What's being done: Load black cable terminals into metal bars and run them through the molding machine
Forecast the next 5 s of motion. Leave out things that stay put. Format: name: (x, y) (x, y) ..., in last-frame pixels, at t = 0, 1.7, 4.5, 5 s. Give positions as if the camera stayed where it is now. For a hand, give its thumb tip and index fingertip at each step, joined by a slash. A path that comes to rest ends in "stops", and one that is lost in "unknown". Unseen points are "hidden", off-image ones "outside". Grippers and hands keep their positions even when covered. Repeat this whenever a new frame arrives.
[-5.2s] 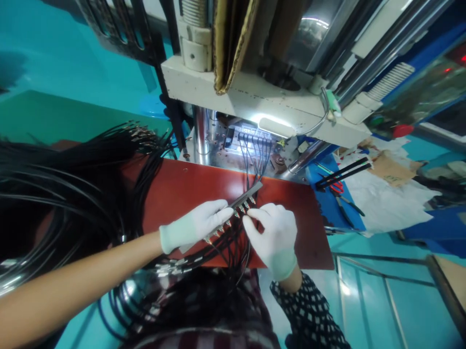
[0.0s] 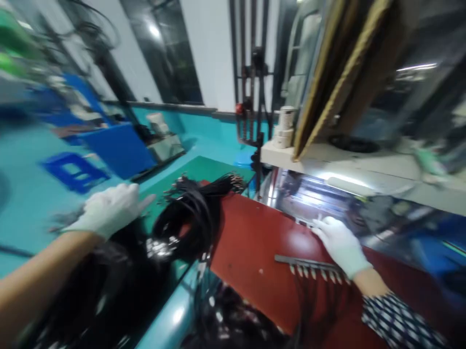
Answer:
slotted metal bar: (309, 264) (322, 266) hidden hidden
slotted metal bar: (303, 221) (313, 231) stops
bunch of black cables with metal terminals: (317, 304) (309, 319) hidden hidden
left hand: (157, 199)/(141, 200) (321, 271)/(317, 265) unknown
right hand: (316, 227)/(314, 227) outside unknown

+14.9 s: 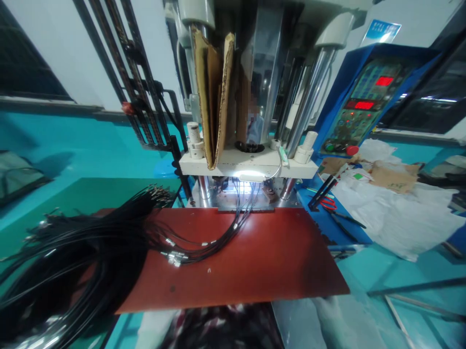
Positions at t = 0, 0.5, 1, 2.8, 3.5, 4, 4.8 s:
slotted metal bar: (245, 210) (245, 210) (245, 210) (245, 210) (245, 210) (240, 214) (227, 224)
bunch of black cables with metal terminals: hidden hidden hidden (339, 268) (278, 281) (280, 285) (264, 281)

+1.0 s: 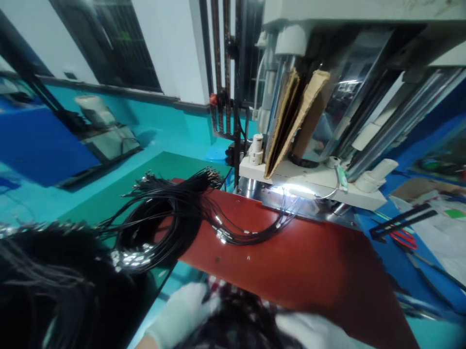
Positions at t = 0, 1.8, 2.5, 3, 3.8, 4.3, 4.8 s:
slotted metal bar: (287, 211) (287, 211) (287, 211) (284, 216) (275, 223) stops
bunch of black cables with metal terminals: hidden (436, 336) (328, 305) (330, 311) (313, 298) (315, 313) (311, 315)
left hand: (218, 291)/(210, 299) outside/(330, 342) (288, 203)/(295, 214) (274, 215)/(271, 213) (279, 218)/(277, 234) (280, 219)/(278, 229) (281, 219)/(273, 230)

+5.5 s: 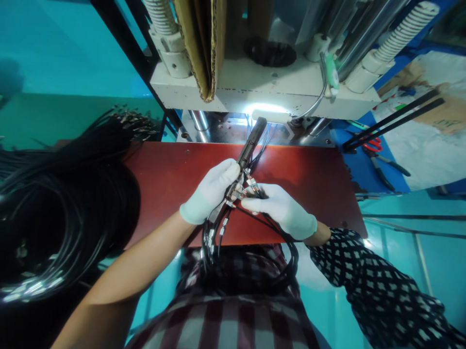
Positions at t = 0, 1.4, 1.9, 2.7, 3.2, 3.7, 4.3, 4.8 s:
slotted metal bar: (241, 165) (243, 166) (245, 167) (245, 167) (246, 170) (246, 173) (248, 172) (249, 178)
bunch of black cables with metal terminals: (291, 250) (290, 253) (294, 246) (292, 248) (292, 245) (294, 244) (293, 239) (297, 241)
left hand: (241, 166)/(242, 181) (243, 168)/(239, 182) (244, 169)/(243, 185) (245, 170)/(242, 184) (247, 171)/(239, 186) (247, 172)/(239, 188) (250, 174)/(242, 188) (250, 176)/(245, 191)
right hand: (240, 201)/(247, 207) (240, 196)/(242, 203) (256, 190)/(253, 197) (242, 194)/(242, 198) (258, 188)/(247, 192) (252, 185)/(253, 192) (264, 188)/(256, 191) (266, 189)/(269, 196)

